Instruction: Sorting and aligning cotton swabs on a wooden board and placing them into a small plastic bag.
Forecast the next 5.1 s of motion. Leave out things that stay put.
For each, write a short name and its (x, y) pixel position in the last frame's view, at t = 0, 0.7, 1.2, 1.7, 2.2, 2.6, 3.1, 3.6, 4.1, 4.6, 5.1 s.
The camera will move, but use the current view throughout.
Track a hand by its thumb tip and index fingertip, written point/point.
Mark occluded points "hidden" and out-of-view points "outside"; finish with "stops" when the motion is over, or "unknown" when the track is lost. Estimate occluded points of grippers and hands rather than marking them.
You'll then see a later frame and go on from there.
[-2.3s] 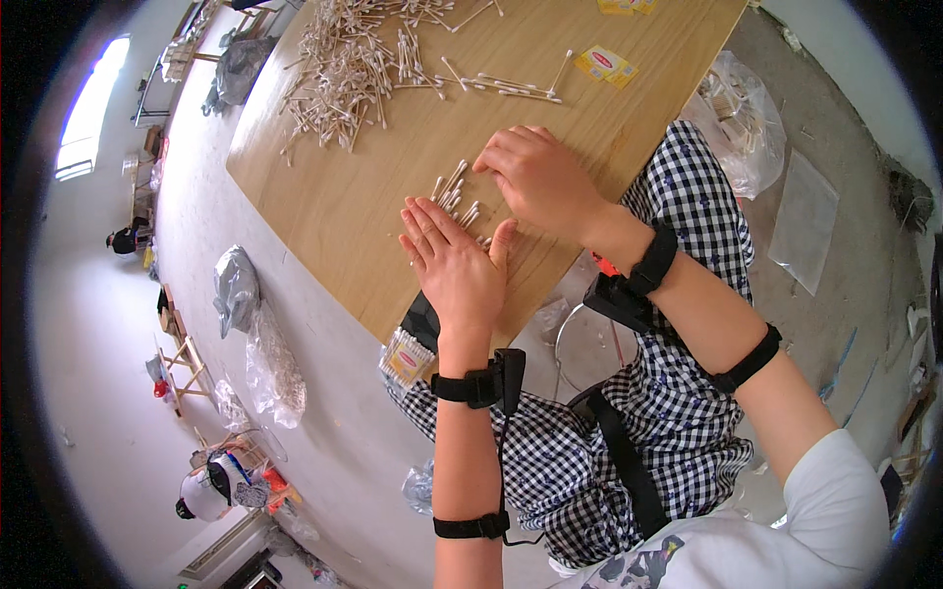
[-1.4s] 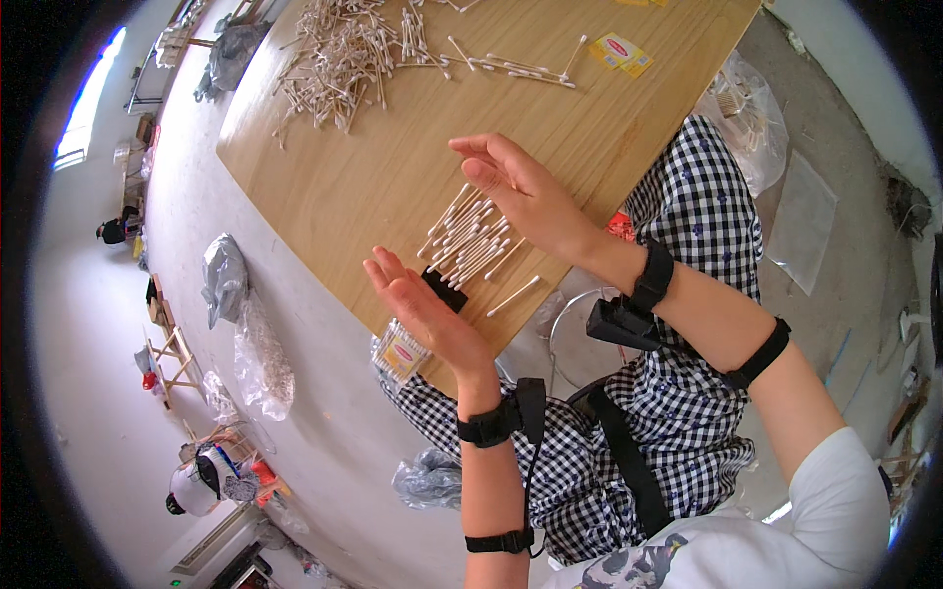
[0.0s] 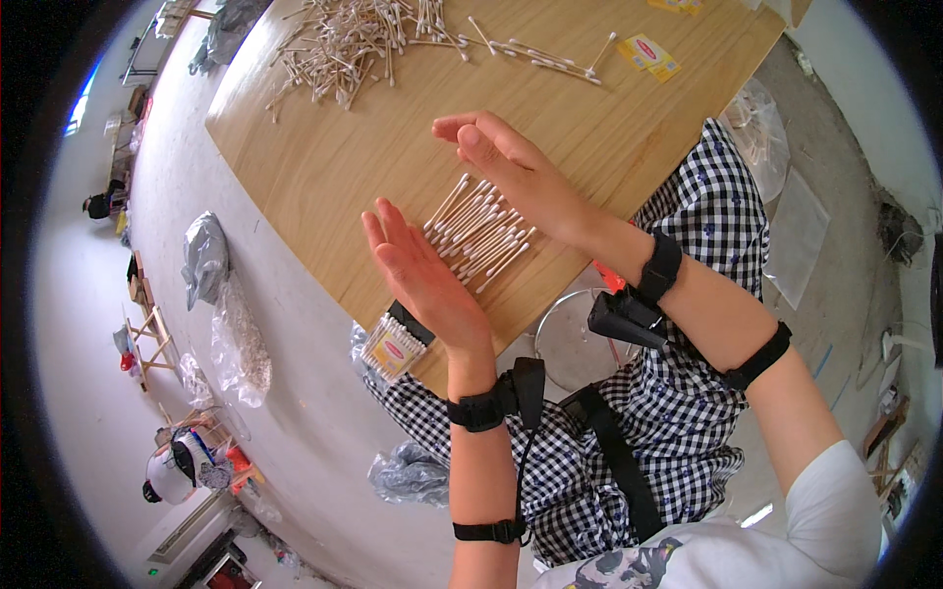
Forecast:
left hand: (367, 258)/(365, 215) (489, 231)/(400, 201) (541, 234)/(436, 199) (395, 271)/(378, 224) (367, 264)/(365, 219) (368, 282)/(361, 232) (532, 262)/(434, 231) unknown
right hand: (465, 131)/(435, 132) (513, 106)/(469, 115) (523, 99)/(472, 106) (481, 166)/(449, 162) (469, 132)/(434, 138) (492, 146)/(456, 147) (489, 191)/(483, 172) (506, 210)/(507, 205) (504, 206)/(505, 197) (507, 201)/(511, 187) (510, 196)/(511, 185)

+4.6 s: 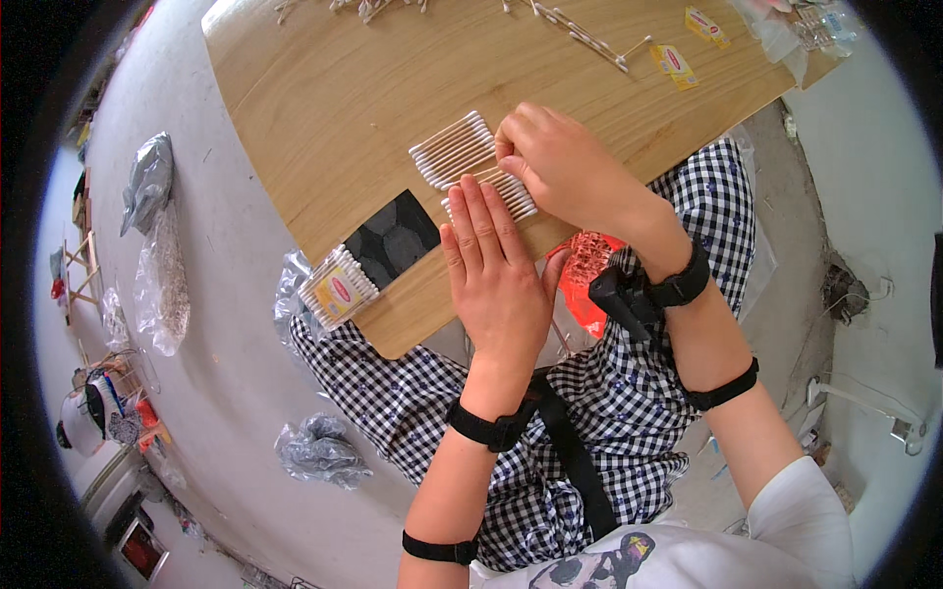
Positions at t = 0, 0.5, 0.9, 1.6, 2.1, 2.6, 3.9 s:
single cotton swab: (474, 168) (479, 167) (600, 207) hidden hidden hidden hidden
left hand: (564, 249)/(483, 186) (559, 250)/(478, 189) (549, 244)/(456, 180) (533, 229)/(438, 152) unknown
right hand: (505, 160)/(512, 148) (513, 155)/(515, 145) (649, 202)/(646, 189) (524, 169)/(512, 169) (541, 181)/(535, 195) (547, 172)/(534, 184) (538, 170)/(521, 183)

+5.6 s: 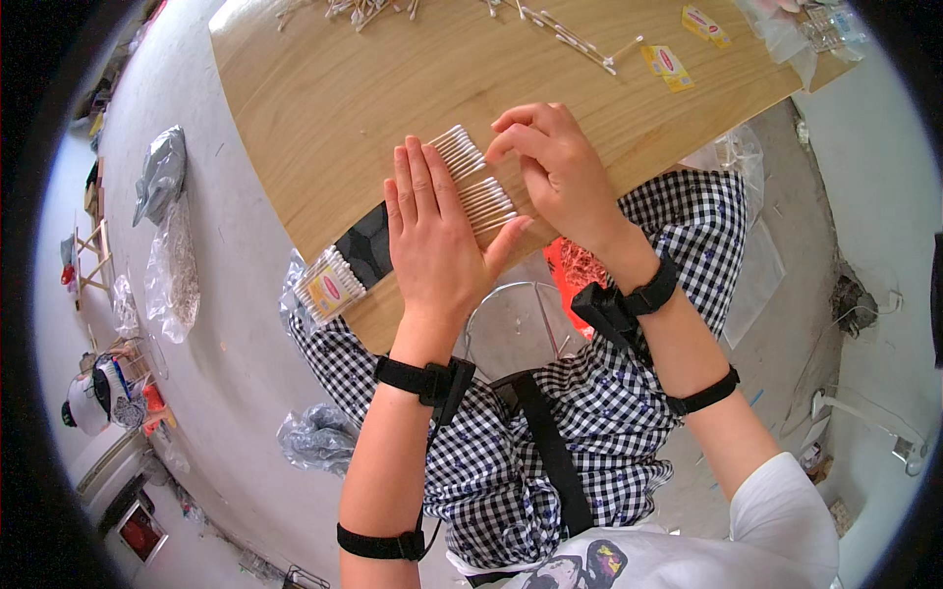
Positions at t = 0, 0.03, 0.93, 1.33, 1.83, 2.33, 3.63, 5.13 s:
row of cotton swabs: (470, 188) (470, 189) (477, 205) (483, 210) (485, 206) (485, 206) (433, 239) hidden
row of cotton swabs: hidden hidden (447, 151) (442, 118) (451, 106) stops
right hand: (514, 158)/(502, 161) (514, 158)/(501, 160) (492, 161)/(486, 158) (476, 114)/(477, 106) (536, 177)/(511, 162) (575, 167)/(551, 146) (407, 198)/(384, 152) (317, 243)/(301, 186)

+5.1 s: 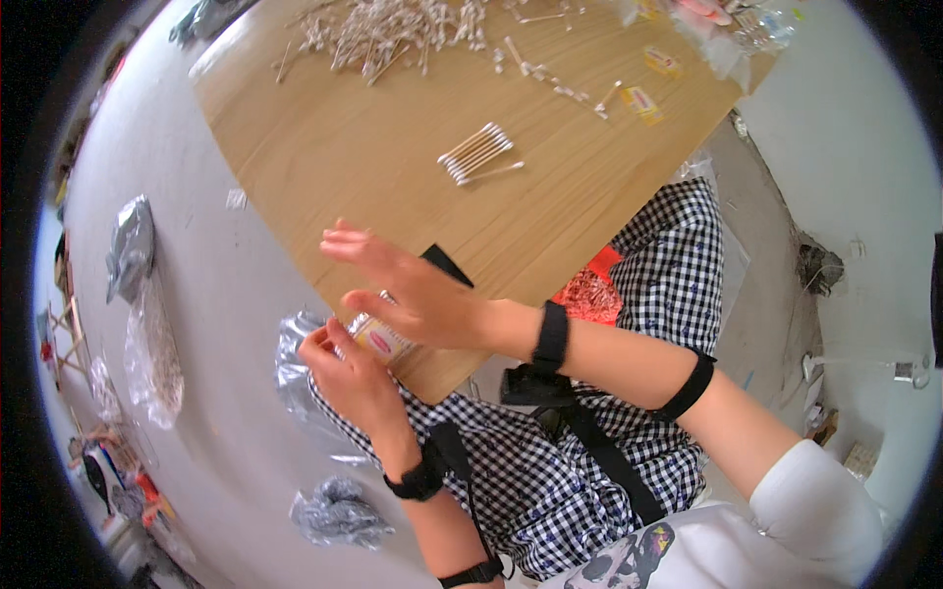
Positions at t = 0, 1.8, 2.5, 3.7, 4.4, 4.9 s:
row of cotton swabs: (476, 153) (504, 192) (500, 200) (501, 212) (501, 212) (501, 225)
loose bunch of cotton swabs: (560, 85) (598, 107) hidden hidden hidden hidden
left hand: (333, 318)/(333, 327) (550, 232)/(470, 176) (558, 243)/(476, 185) unknown
right hand: (355, 296)/(332, 238) (596, 106)/(583, 95) (530, 138)/(521, 133) (539, 145)/(496, 136) (540, 142)/(490, 131) (568, 140)/(516, 130)

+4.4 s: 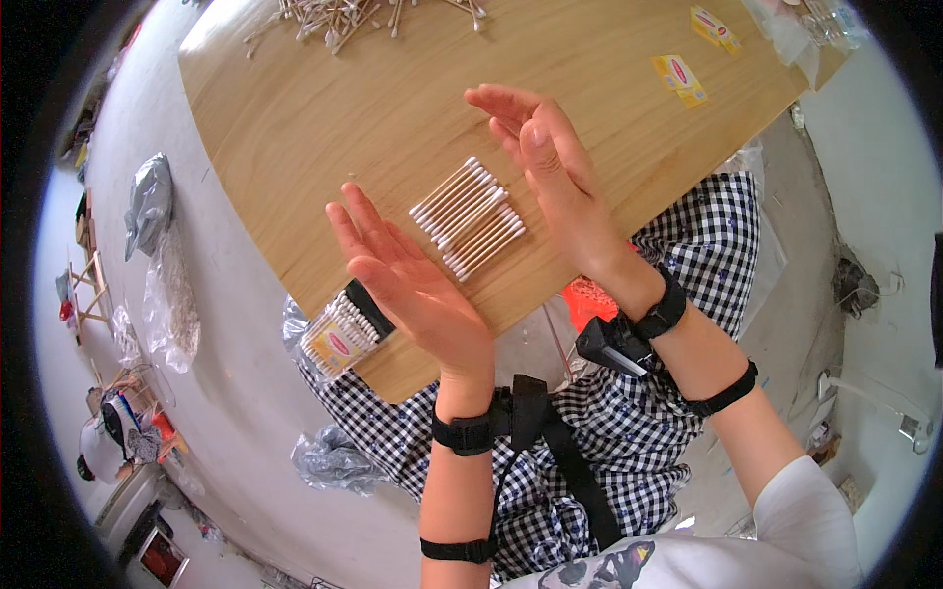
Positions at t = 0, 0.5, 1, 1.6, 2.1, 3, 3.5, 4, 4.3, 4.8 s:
row of cotton swabs: (467, 218) (484, 219) stops
left hand: (346, 270)/(341, 197) (556, 260)/(446, 193) unknown
right hand: (522, 129)/(473, 105) (564, 127)/(507, 104) (528, 196)/(527, 207) (527, 203)/(529, 213) (536, 195)/(528, 207) (535, 181)/(518, 189) (525, 185)/(518, 191) (521, 183)/(515, 186) (525, 174)/(509, 171) (515, 182)/(504, 178)

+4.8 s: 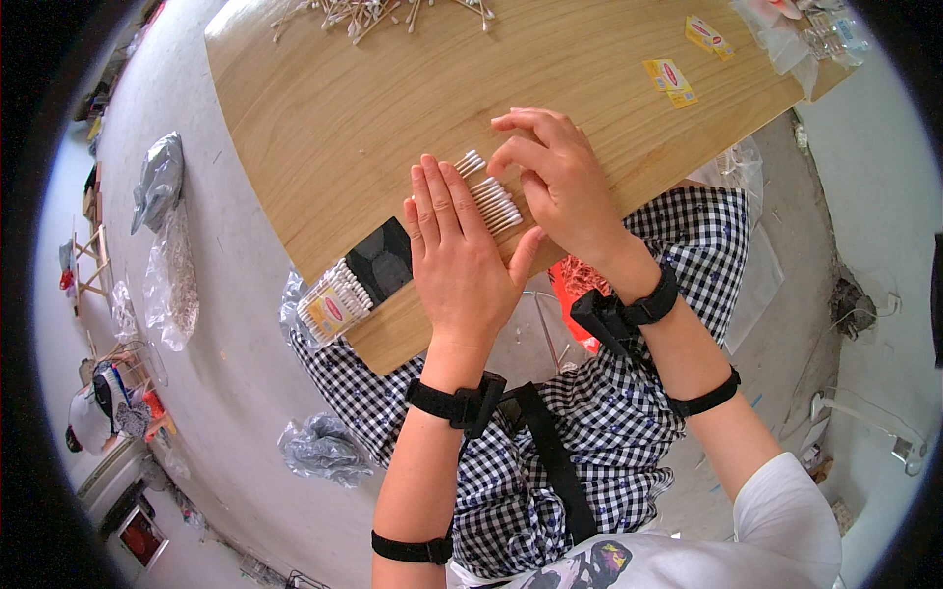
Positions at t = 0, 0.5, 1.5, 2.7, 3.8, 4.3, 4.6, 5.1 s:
small plastic swab bag with yellow label: (333, 308) (333, 308) (333, 308) (370, 295) (367, 305) (350, 305) (314, 366) (445, 288)
row of cotton swabs: (485, 202) (490, 205) (465, 248) hidden hidden hidden hidden hidden
small bunch of cotton swabs: hidden (465, 163) (497, 128) stops
right hand: (512, 173)/(502, 169) (501, 173)/(495, 166) (445, 200)/(422, 152) (353, 241)/(327, 196) (367, 237)/(347, 207) (338, 293)/(332, 251) (403, 348)/(394, 299) (463, 273)/(428, 248)

